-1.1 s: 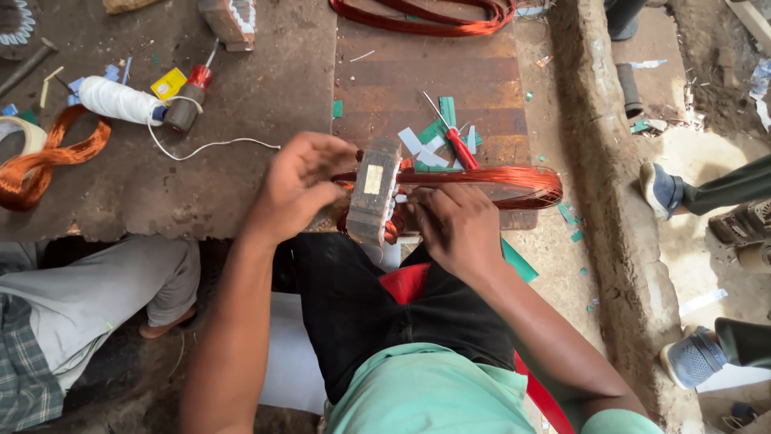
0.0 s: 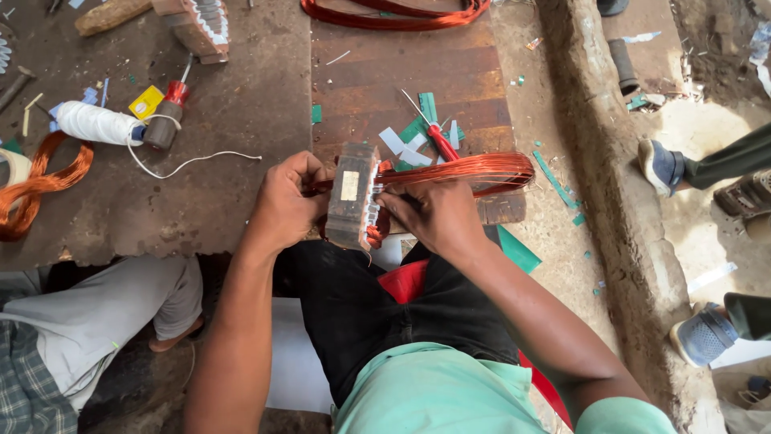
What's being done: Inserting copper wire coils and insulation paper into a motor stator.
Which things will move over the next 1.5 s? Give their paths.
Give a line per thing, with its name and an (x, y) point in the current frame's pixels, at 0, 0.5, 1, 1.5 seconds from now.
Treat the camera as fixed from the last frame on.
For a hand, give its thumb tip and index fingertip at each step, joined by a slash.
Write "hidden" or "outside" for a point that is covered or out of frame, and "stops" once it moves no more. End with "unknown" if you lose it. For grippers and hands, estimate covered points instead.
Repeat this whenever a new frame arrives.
copper wire coil: (464, 172) (463, 159) (487, 179) (490, 176)
left hand: (341, 193)/(324, 188) (334, 194)/(334, 179) (340, 198)/(346, 179) (345, 189)/(344, 169)
right hand: (384, 200)/(390, 190) (410, 204)/(408, 194) (403, 203)/(378, 182) (404, 196)/(385, 173)

